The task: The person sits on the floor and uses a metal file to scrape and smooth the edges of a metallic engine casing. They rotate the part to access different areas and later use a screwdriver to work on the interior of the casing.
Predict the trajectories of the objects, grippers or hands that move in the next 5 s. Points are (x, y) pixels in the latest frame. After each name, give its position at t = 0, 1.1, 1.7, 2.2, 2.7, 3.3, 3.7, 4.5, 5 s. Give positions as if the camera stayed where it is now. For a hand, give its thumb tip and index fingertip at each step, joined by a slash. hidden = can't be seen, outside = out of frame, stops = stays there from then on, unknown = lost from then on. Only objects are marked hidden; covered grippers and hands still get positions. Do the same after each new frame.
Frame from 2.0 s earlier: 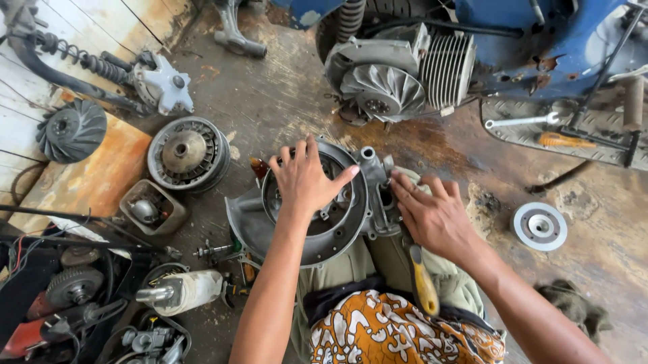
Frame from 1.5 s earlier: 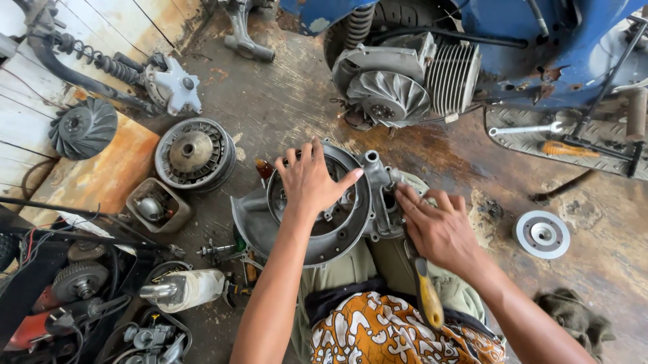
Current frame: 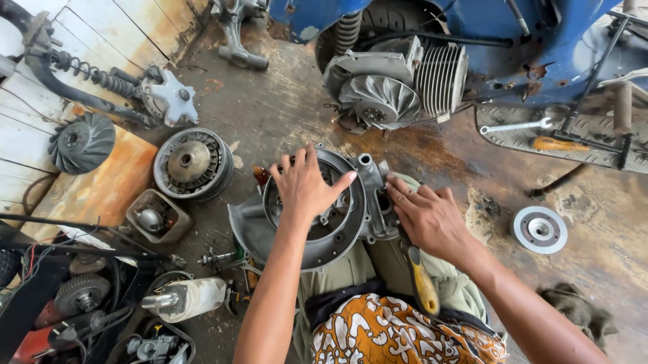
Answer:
grey metal engine casing: (316, 212) (319, 212) (308, 224) (313, 224) stops
metal file with yellow handle: (409, 241) (471, 236) (443, 221) (410, 234) (397, 241) (398, 233) (403, 241) (394, 231) (395, 232)
left hand: (352, 173)/(311, 147) (353, 176)/(308, 144) (330, 180)/(278, 160) (332, 169)/(315, 156) (360, 177)/(351, 184) (363, 178)/(351, 176) (364, 180)/(340, 152) (358, 176)/(343, 156) (354, 164)/(344, 154)
right hand: (397, 206)/(388, 183) (459, 213)/(471, 176) (434, 223)/(426, 188) (397, 242)/(395, 216) (401, 262)/(392, 213) (401, 265)/(387, 232) (404, 266)/(395, 228) (401, 255)/(376, 206) (404, 257)/(380, 211)

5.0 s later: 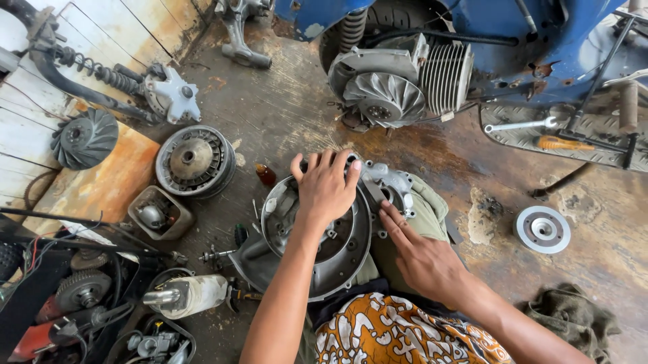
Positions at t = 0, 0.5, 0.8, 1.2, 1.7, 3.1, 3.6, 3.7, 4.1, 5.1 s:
metal file with yellow handle: (399, 233) (399, 230) (397, 231) (399, 233) (398, 232) (395, 230) (490, 241) (486, 222) (441, 205) (432, 215)
left hand: (357, 163)/(348, 153) (357, 163)/(349, 154) (357, 164)/(346, 153) (357, 163)/(346, 153) (359, 164)/(348, 155) (358, 166)/(347, 154) (357, 173)/(346, 151) (367, 190)/(338, 149) (381, 205)/(338, 155) (389, 258)/(378, 212)
right hand: (408, 257)/(384, 211) (397, 248)/(380, 200) (398, 249)/(382, 204) (400, 255)/(385, 209) (400, 250)/(376, 207) (395, 248)/(379, 203) (483, 261)/(479, 224) (482, 235)/(475, 201) (438, 208)/(418, 185) (429, 219)/(411, 196)

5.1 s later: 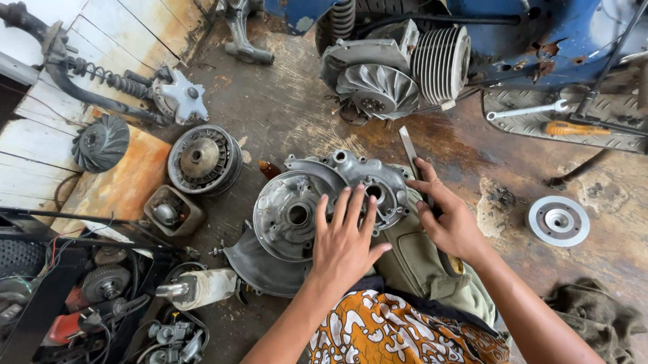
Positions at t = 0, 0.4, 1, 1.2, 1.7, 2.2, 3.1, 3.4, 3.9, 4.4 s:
left hand: (388, 245)/(374, 199) (391, 240)/(389, 211) (353, 204)/(350, 199) (361, 193)/(352, 175) (365, 192)/(365, 179) (374, 199)/(373, 163) (374, 215)/(381, 185) (368, 210)/(368, 182) (371, 192)/(364, 164) (372, 207)/(365, 177)
right hand: (426, 205)/(407, 182) (423, 206)/(406, 181) (433, 199)/(420, 169) (432, 197)/(421, 167) (433, 197)/(421, 165) (434, 199)/(421, 169) (434, 202)/(421, 170) (436, 200)/(422, 170) (437, 200)/(425, 170) (434, 200)/(422, 164)

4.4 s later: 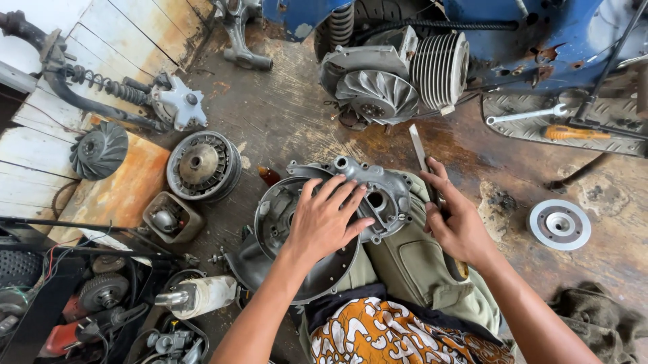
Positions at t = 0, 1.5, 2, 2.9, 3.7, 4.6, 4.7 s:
grey metal engine casing: (315, 227) (315, 230) (316, 227) (315, 233) (325, 233) (356, 247) (356, 247)
metal file with yellow handle: (436, 202) (438, 202) (427, 236) (426, 234) (425, 216) (422, 209) (421, 210)
left hand: (372, 216)/(365, 186) (364, 211)/(384, 182) (373, 197)/(371, 183) (381, 225)/(377, 149) (386, 197)/(354, 145) (382, 191)/(342, 162) (383, 190)/(342, 163)
right hand: (435, 208)/(422, 172) (429, 208)/(431, 165) (417, 240)/(405, 208) (427, 229)/(425, 196) (424, 214)/(426, 178) (424, 200)/(419, 170) (421, 200)/(416, 171)

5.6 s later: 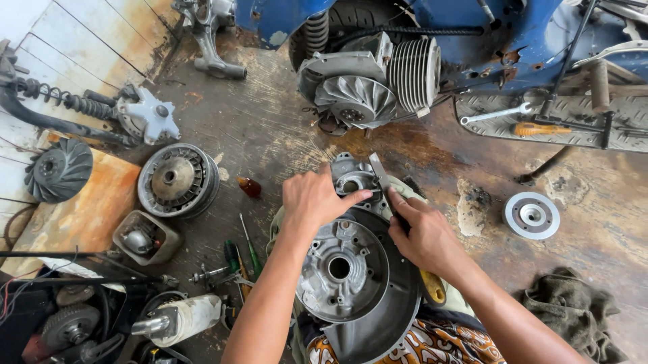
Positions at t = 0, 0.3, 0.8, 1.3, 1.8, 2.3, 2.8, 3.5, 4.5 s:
metal file with yellow handle: (406, 226) (416, 214) (409, 211) (404, 208) (453, 207) (422, 189) (423, 173) (428, 188) (427, 195)
left hand: (367, 191)/(323, 169) (368, 191)/(324, 170) (368, 193)/(325, 171) (368, 193)/(325, 170) (368, 196)/(331, 163) (374, 207)/(376, 191) (367, 199)/(368, 190) (353, 200)/(354, 197) (332, 203)/(334, 169)
right hand: (393, 225)/(387, 189) (406, 215)/(397, 181) (406, 201)/(397, 174) (396, 192)/(390, 178) (439, 208)/(431, 180) (422, 196)/(410, 184) (418, 182)/(399, 179) (416, 204)/(375, 197) (413, 210)/(377, 196)

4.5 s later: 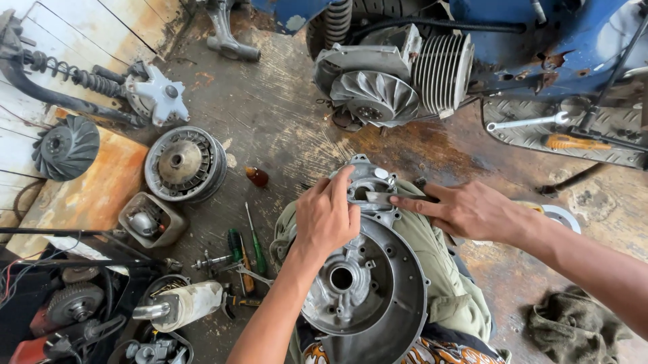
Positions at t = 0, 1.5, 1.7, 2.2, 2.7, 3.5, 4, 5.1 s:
metal file with yellow handle: (448, 203) (446, 204) (442, 204) (486, 206) (459, 216) stops
left hand: (346, 202)/(350, 166) (341, 199)/(350, 167) (344, 200)/(352, 167) (369, 206)/(380, 195) (390, 226)/(399, 198) (389, 228)/(390, 204) (388, 227)/(388, 207) (371, 188)/(374, 171)
right hand: (430, 217)/(394, 199) (426, 213)/(394, 198) (421, 211)/(387, 198) (473, 217)/(453, 194) (445, 218)/(433, 189) (446, 213)/(442, 184) stops

